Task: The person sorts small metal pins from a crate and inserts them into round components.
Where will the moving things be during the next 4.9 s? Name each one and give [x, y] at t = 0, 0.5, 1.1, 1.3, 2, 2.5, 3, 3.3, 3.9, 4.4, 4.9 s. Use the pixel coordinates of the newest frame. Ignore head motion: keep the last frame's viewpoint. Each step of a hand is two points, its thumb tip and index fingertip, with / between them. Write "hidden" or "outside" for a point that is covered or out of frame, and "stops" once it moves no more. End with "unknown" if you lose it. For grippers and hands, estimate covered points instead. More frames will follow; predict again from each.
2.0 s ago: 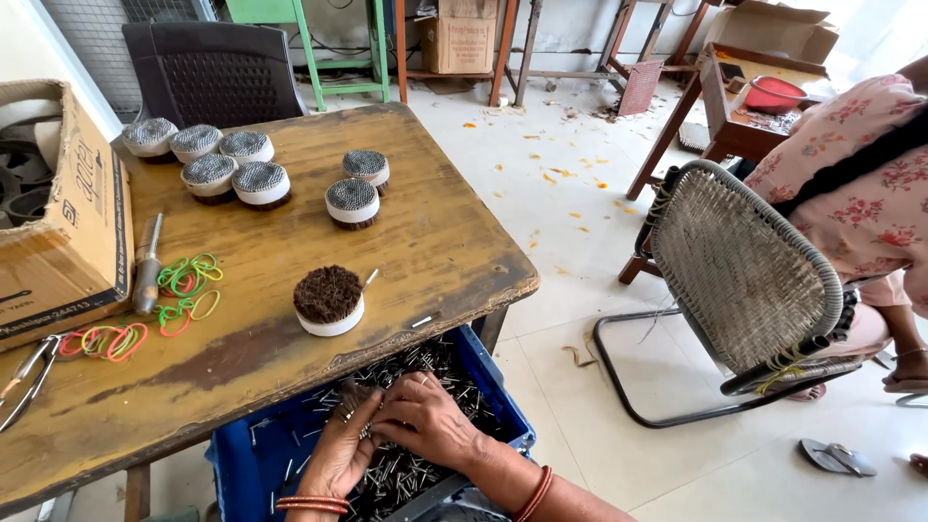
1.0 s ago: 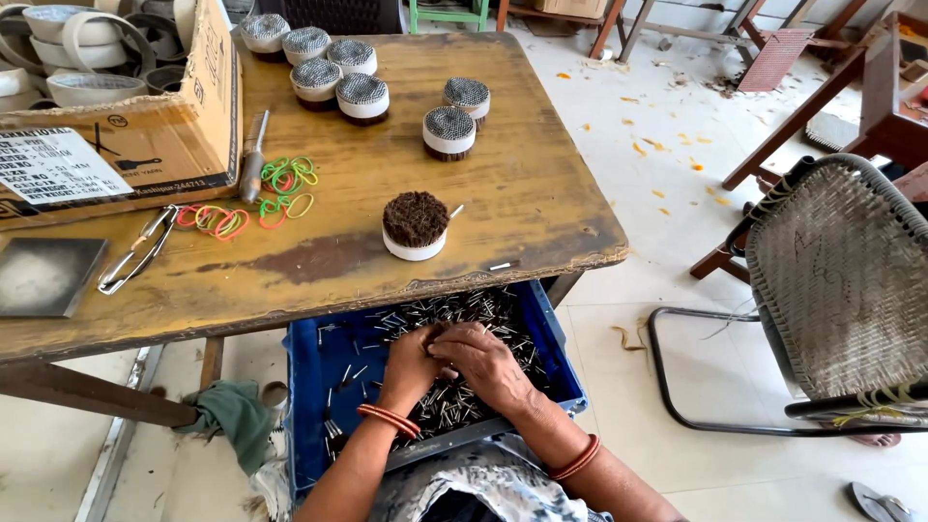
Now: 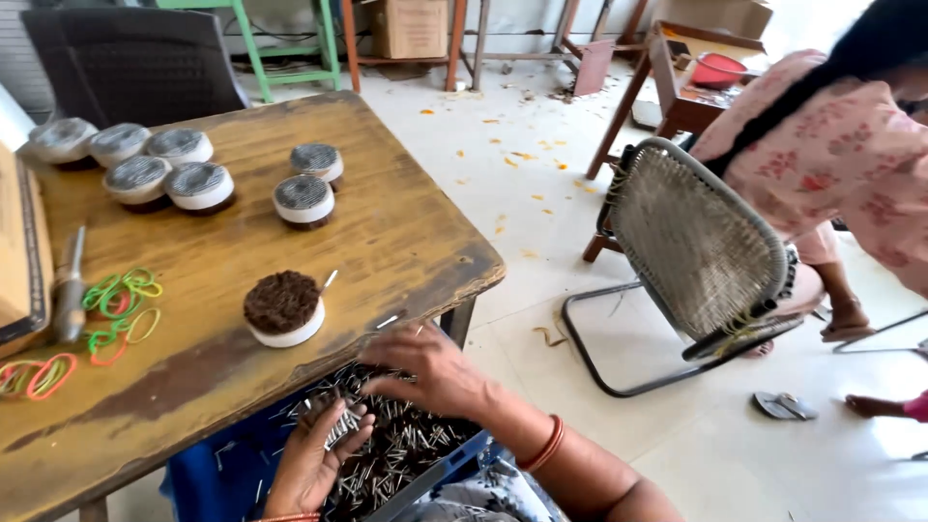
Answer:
bunch of metal pins with brown bristles: [336, 419] [342, 408] [346, 423] [353, 421] [337, 429] [331, 421] [342, 419] [335, 415] [339, 415] [341, 415] [361, 417]
left hand: [336, 408]/[342, 403] [364, 410]/[366, 401] [371, 421]/[372, 414] [372, 421]/[375, 416] [367, 424]/[365, 409] [341, 401]/[344, 393] [359, 416]/[360, 398] [354, 411]/[360, 404] [365, 422]/[361, 401] [358, 409]/[367, 403] [380, 418]/[380, 410]
right hand: [381, 380]/[372, 347] [674, 247]/[702, 225] [598, 254]/[581, 280] [754, 238]/[764, 265] [347, 432]/[324, 415] [352, 430]/[343, 410] [360, 431]/[340, 402] [368, 434]/[347, 424] [360, 466]/[331, 417] [373, 431]/[352, 422] [688, 270]/[714, 287]

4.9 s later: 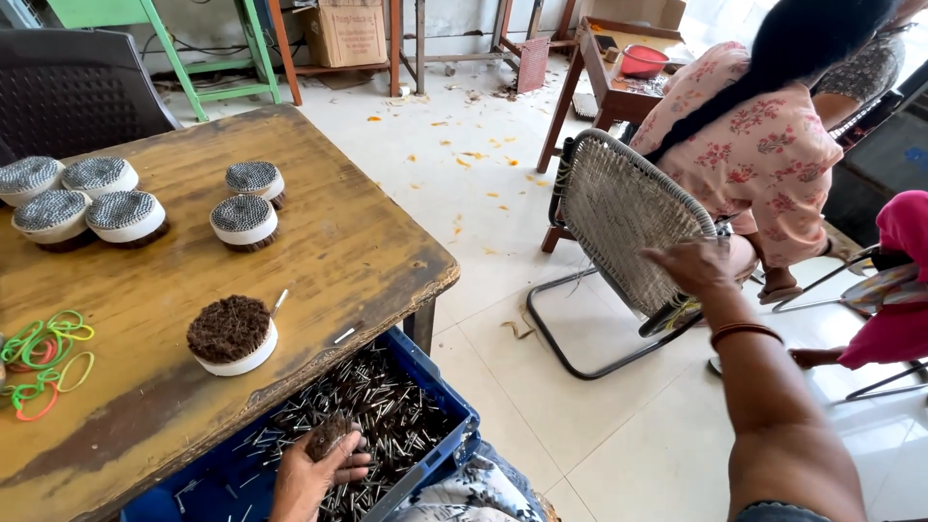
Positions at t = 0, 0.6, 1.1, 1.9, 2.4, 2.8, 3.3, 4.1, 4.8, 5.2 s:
bunch of metal pins with brown bristles: [332, 438] [282, 459] [261, 461] [257, 477] [259, 450] [277, 453] [293, 424] [262, 418] [322, 268] [238, 302]
left hand: [352, 436]/[352, 428] [337, 434]/[336, 418] [323, 424]/[322, 412] [314, 431]/[315, 416] [292, 416]/[301, 402] [314, 428]/[318, 413] [299, 423]/[320, 407] [327, 412]/[279, 348] [321, 296]/[322, 295] [327, 321]/[256, 253]
right hand: [641, 257]/[667, 271] [319, 450]/[298, 435] [318, 442]/[309, 430] [300, 492]/[263, 430] [312, 466]/[290, 462] [304, 413]/[300, 399] outside [314, 420]/[288, 387] [345, 268]/[342, 262] [359, 264]/[354, 260]

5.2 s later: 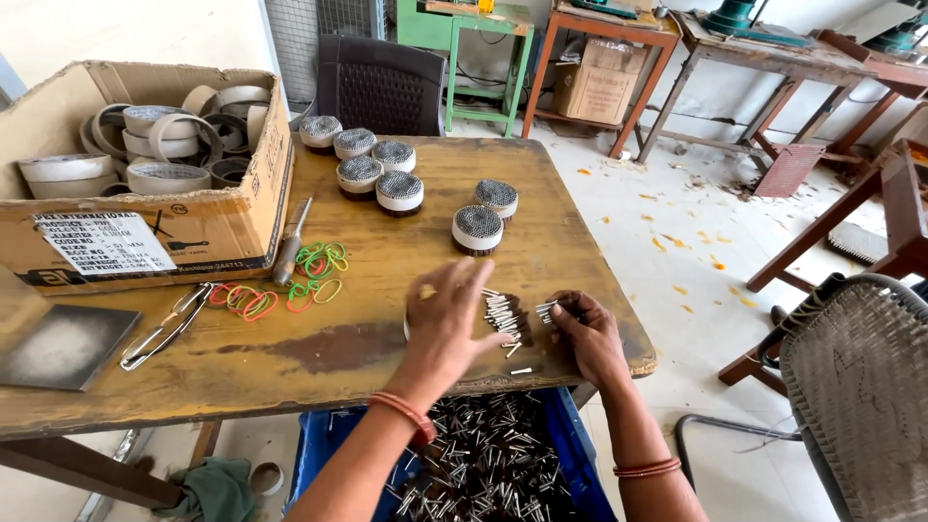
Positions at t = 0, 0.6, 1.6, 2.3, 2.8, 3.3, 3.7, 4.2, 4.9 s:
white ring packed with brown bristle pins: [435, 318] [437, 319] [438, 321] [431, 310] [419, 329] [436, 320] [442, 325] [452, 323] [452, 323]
left hand: [510, 350]/[484, 267] [456, 362]/[434, 278] [464, 362]/[435, 273] [460, 345]/[393, 265] [455, 357]/[402, 261] [465, 355]/[399, 269] [461, 362]/[404, 271] [423, 377]/[402, 325] [488, 382]/[470, 331]
right hand: [552, 308]/[548, 302] [456, 339]/[441, 326] [465, 334]/[450, 327] [453, 318]/[465, 244] [428, 356]/[434, 271] [464, 322]/[465, 303] [465, 322]/[467, 293] [526, 323]/[513, 291] [521, 337]/[522, 324]

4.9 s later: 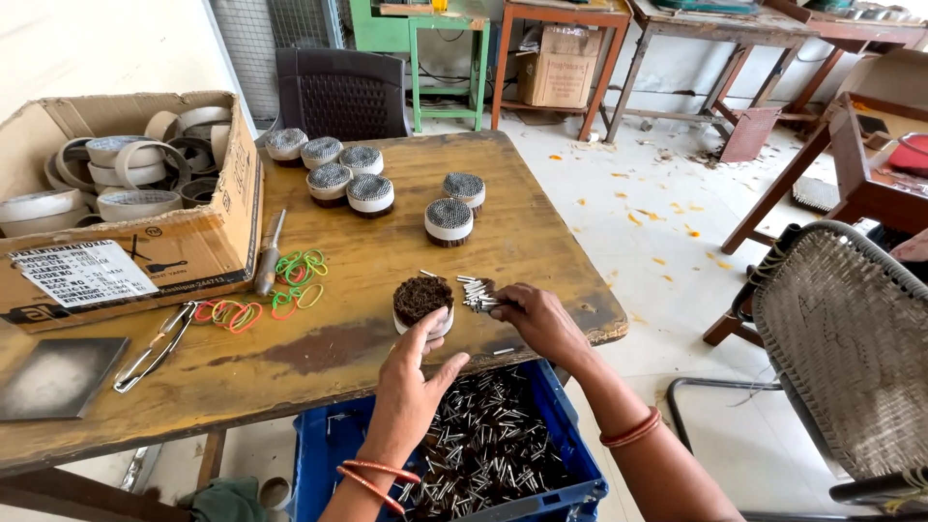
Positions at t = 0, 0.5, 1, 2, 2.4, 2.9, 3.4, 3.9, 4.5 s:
small pinch of bristle pins: [494, 304] [460, 326] [473, 324] [439, 328] hidden hidden hidden hidden hidden
left hand: [466, 352]/[444, 307] [449, 328]/[445, 317] [456, 340]/[406, 254] [456, 347]/[422, 258] [456, 351]/[442, 275] [458, 351]/[437, 265] [453, 331]/[403, 253] [456, 336]/[400, 250] [448, 328]/[425, 268]
right hand: [497, 310]/[497, 298] [460, 333]/[453, 313] [475, 327]/[470, 323] [454, 327]/[440, 320] [446, 321]/[439, 319] [447, 324]/[441, 323] [420, 347]/[421, 258] [456, 269]/[453, 230] [451, 325]/[417, 296]

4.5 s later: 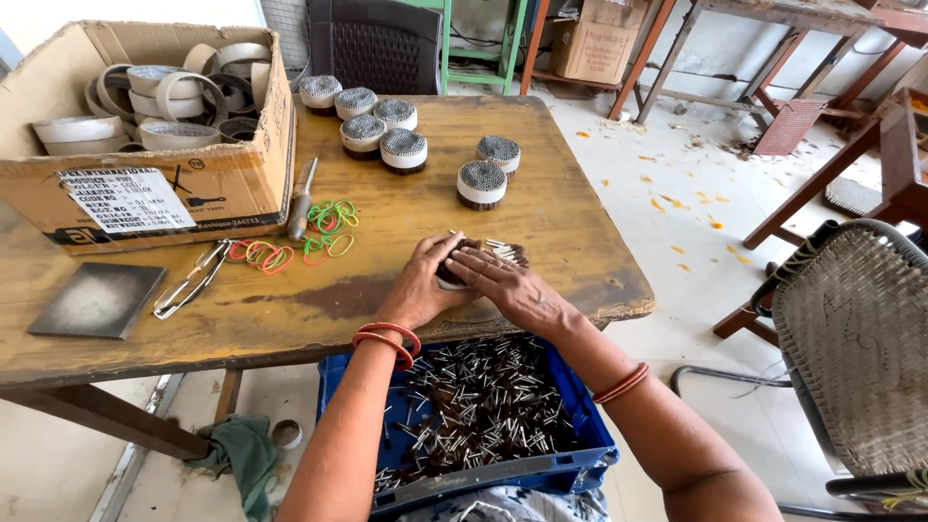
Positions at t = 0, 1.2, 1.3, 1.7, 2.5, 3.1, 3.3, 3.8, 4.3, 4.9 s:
left hand: [474, 293]/[456, 231] [477, 293]/[427, 214] [477, 293]/[420, 210] [478, 300]/[422, 208] [476, 291]/[403, 205] [477, 288]/[403, 203] [477, 287]/[395, 207] [473, 293]/[397, 209] [472, 295]/[408, 208] [477, 294]/[414, 210]
right hand: [481, 290]/[450, 258] [445, 311]/[448, 228] [451, 284]/[458, 208] [443, 293]/[451, 212] [487, 321]/[495, 307] [447, 262]/[458, 195] [442, 269]/[452, 194] [454, 260]/[466, 189] [446, 280]/[452, 208] [446, 286]/[447, 220]

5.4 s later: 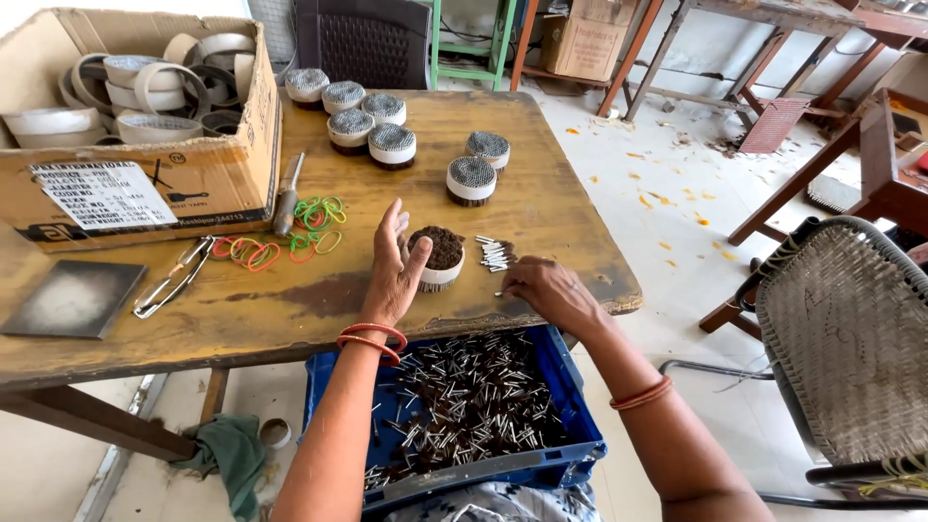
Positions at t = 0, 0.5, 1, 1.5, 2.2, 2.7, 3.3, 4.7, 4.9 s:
small pinch of bristle pins: [503, 293] [504, 276] [513, 241] [438, 252] [491, 282] [458, 286] hidden hidden hidden
left hand: [429, 242]/[393, 201] [403, 229]/[378, 197] [424, 238]/[398, 203] [435, 255]/[432, 247] [450, 258]/[404, 202] [462, 304]/[449, 231] [467, 307]/[452, 228] [459, 296]/[404, 203] [438, 290]/[409, 221]
right hand: [509, 292]/[509, 289] [512, 280]/[510, 271] [518, 238]/[517, 234] [446, 259]/[445, 250] [492, 280]/[491, 282] [461, 279]/[456, 274] [466, 279]/[456, 280] [429, 295]/[427, 222] [452, 275]/[446, 212]

